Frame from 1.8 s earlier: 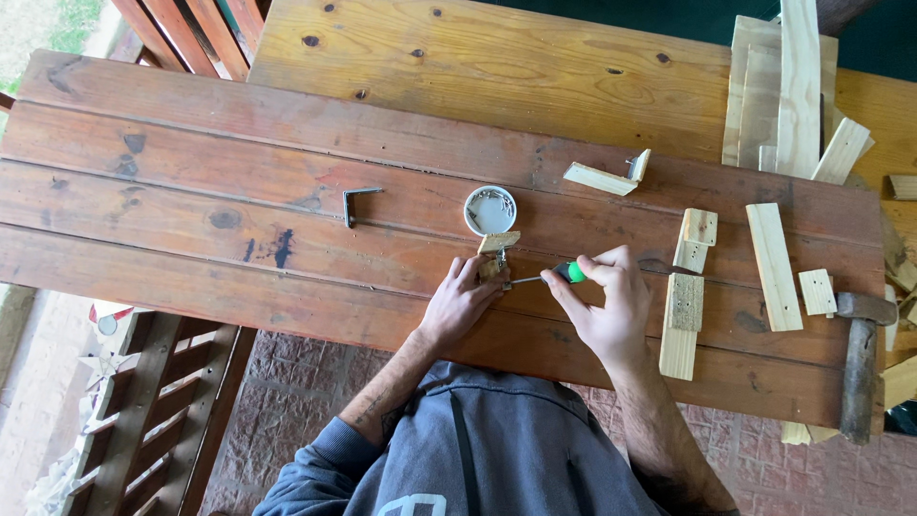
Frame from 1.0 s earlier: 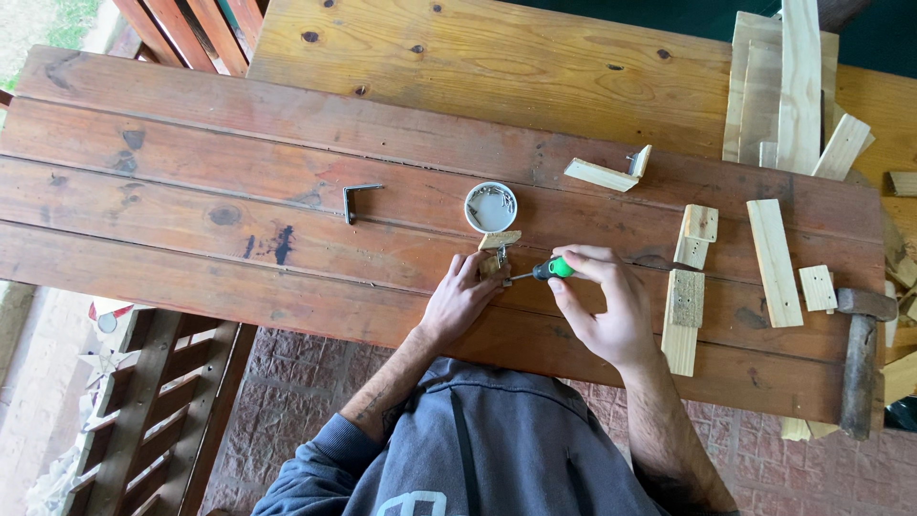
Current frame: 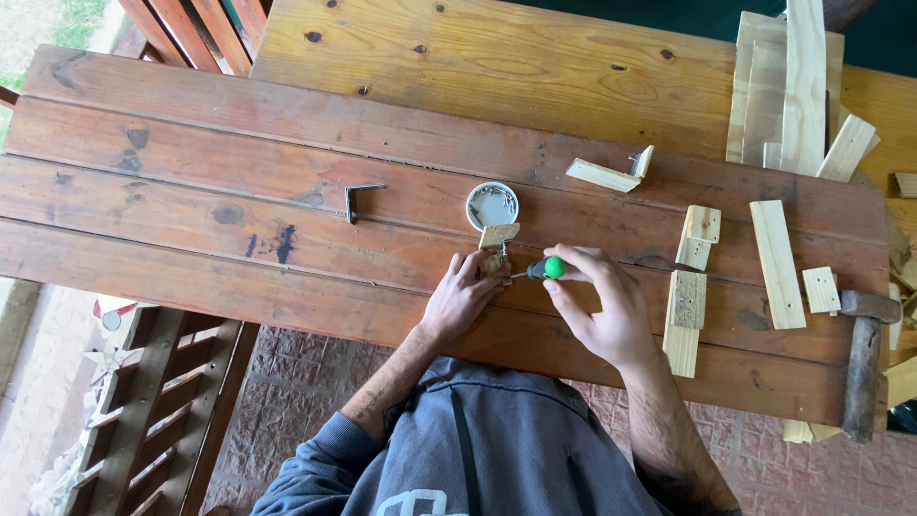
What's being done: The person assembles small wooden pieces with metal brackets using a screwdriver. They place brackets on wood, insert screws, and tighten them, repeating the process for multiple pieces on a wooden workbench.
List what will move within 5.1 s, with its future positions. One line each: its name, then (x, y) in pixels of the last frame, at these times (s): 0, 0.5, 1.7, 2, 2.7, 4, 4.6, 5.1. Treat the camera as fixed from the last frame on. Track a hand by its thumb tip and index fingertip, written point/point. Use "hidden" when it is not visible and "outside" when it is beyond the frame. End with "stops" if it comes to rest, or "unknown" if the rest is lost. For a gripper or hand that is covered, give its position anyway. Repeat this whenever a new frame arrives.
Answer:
green and black screwdriver: (542, 269) (541, 248) (527, 214) (531, 217) (521, 216) (520, 215) (513, 211) (519, 223)
right hand: (548, 281)/(557, 245) (563, 253)/(574, 224) (550, 226)/(552, 198) (559, 225)/(563, 198) (553, 226)/(551, 199) (548, 225)/(550, 200) (526, 220)/(535, 195) (538, 233)/(538, 201)

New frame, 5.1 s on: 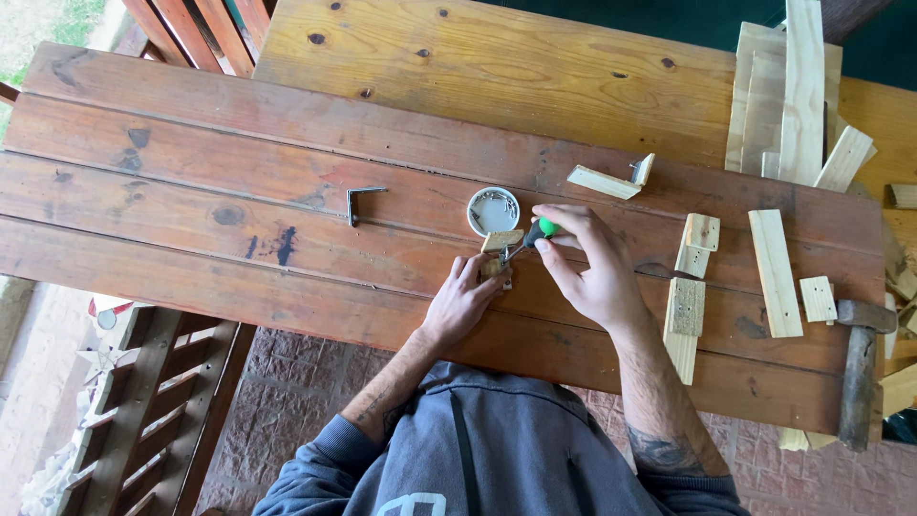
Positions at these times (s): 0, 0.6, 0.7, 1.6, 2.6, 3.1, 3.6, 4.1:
green and black screwdriver: (533, 234) (539, 227) (541, 228) (580, 247) (620, 282) stops
L-shaped wood and bracket assembly: (499, 255) (497, 254) (498, 254) (494, 254) (502, 259) (521, 256) (531, 267) (538, 280)
left hand: (501, 290)/(508, 274) (502, 290)/(510, 272) (502, 291)/(509, 272) (501, 288)/(507, 272) (522, 305)/(528, 281) (539, 308)/(545, 283) (520, 299)/(537, 275) (516, 290)/(514, 287)
right hand: (542, 239)/(542, 208) (534, 227)/(549, 202) (538, 227)/(553, 204) (604, 237)/(619, 214) (546, 305)/(542, 283) (538, 293)/(538, 274) (563, 287)/(560, 275) (547, 284)/(533, 286)

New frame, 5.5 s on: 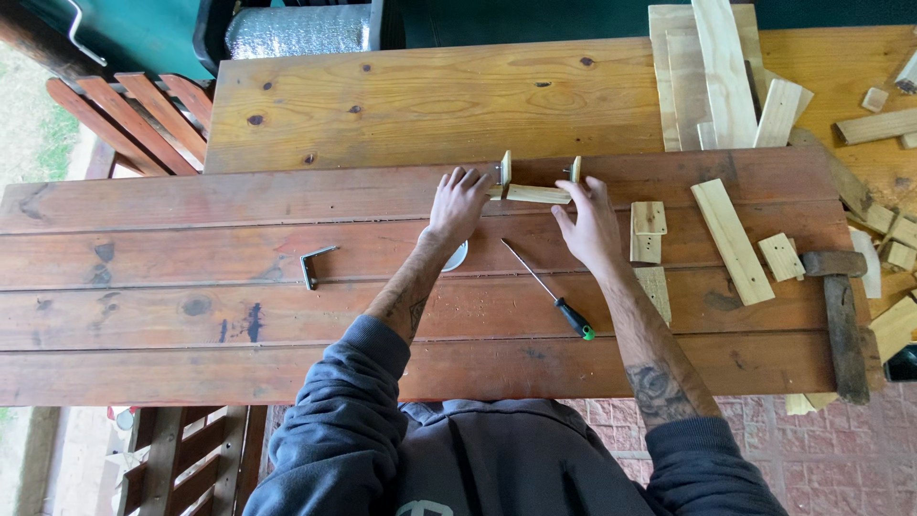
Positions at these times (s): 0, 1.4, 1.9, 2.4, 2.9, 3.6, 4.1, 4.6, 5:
short wooden block with holes: (652, 291) (652, 291) (652, 291) (648, 292) (593, 282) (447, 309) (450, 307) (456, 304) (464, 306)
metal L-bracket: (309, 259) (309, 259) (309, 259) (309, 259) (309, 259) (322, 247) (321, 253) (343, 264) (455, 303)
left hand: (487, 198)/(491, 184) (499, 211)/(499, 191) (436, 319)/(437, 302) (429, 328)/(433, 306) (415, 326)/(421, 308) (314, 258)/(314, 247) (315, 256)/(311, 254) (334, 255)/(330, 253) (445, 289)/(442, 280)
right hand: (554, 207)/(557, 180) (554, 210)/(570, 177) (648, 310)/(657, 297) (634, 313)/(663, 308) (592, 314)/(613, 300) (466, 323)/(464, 308) (472, 324)/(467, 309) (471, 333)/(466, 312) (479, 331)/(478, 320)

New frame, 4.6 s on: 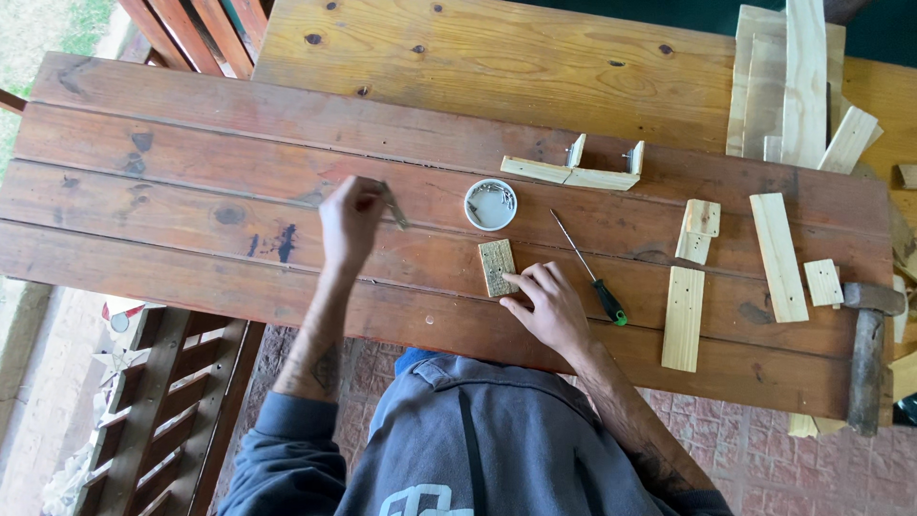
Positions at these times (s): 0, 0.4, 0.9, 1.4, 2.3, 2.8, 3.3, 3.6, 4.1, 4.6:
metal L-bracket: (391, 205) (492, 268) (492, 269) (491, 272) (493, 270) stops
left hand: (384, 194)/(381, 191) (486, 252)/(484, 243) (487, 253)/(481, 247) (486, 253)/(487, 245) (485, 254)/(485, 244) (468, 203)/(470, 197) (487, 197)/(489, 191) (487, 197)/(490, 188) (484, 183)/(483, 178) (495, 194)/(492, 188)
right hand: (505, 300)/(505, 279) (512, 300)/(514, 289) (504, 300)/(503, 286) (501, 299)/(501, 293) (502, 302)/(499, 293) (502, 299)/(500, 289) (527, 300)/(523, 295) (527, 298)/(523, 293) (530, 292)/(525, 287) (527, 289)/(521, 286)

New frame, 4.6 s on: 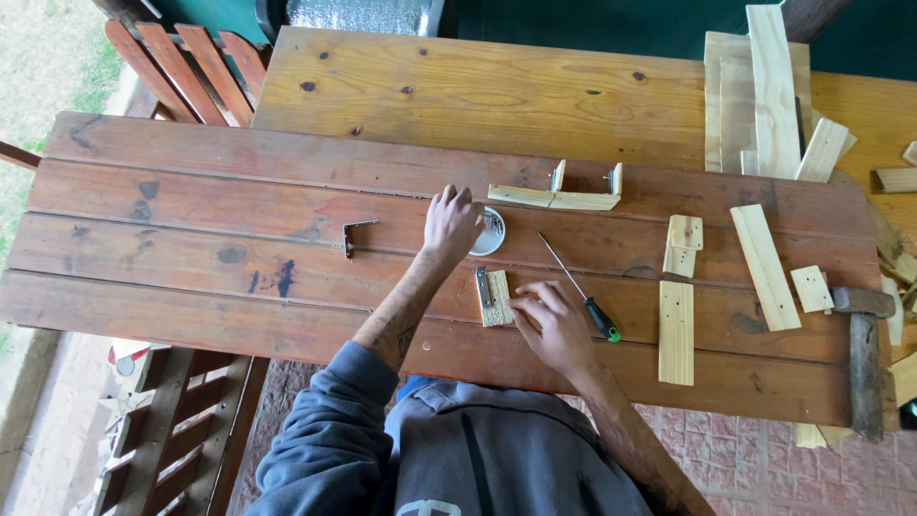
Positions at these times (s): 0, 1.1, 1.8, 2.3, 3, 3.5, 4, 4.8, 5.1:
left hand: (481, 220)/(478, 214) (485, 215)/(486, 209) (487, 209)/(486, 207) (479, 223)/(486, 215) (482, 231)/(481, 221) (475, 221)/(474, 218) (485, 284)/(481, 283) (478, 304)/(475, 285) (478, 303)/(474, 280)
right hand: (514, 310)/(508, 307) (528, 311)/(524, 309) (527, 309)/(524, 307) (521, 311)/(517, 307) (527, 312)/(523, 309) (526, 311)/(522, 308) (493, 283)/(489, 288) (483, 284)/(482, 282) (478, 284)/(482, 288)

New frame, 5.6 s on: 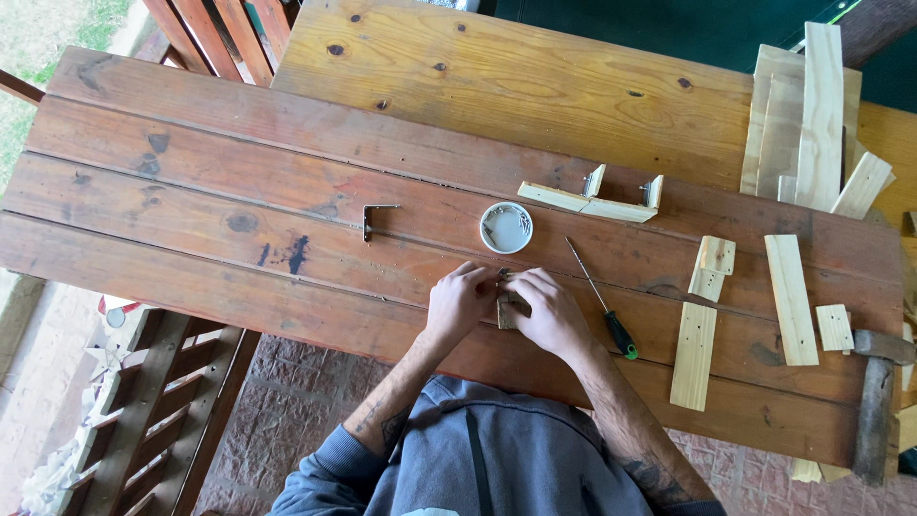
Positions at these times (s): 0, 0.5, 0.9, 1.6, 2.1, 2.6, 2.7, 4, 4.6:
green and black screwdriver: (606, 310) (606, 310) (606, 310) (625, 282) (554, 270) (552, 267) (551, 267) (529, 262) (525, 265)
right hand: (500, 302)/(505, 292) (502, 308)/(507, 289) (544, 298)/(548, 273) (626, 287)/(670, 257) (545, 267)/(581, 243) (542, 261)/(577, 240) (541, 260)/(571, 241) (536, 268)/(542, 235) (533, 269)/(539, 241)

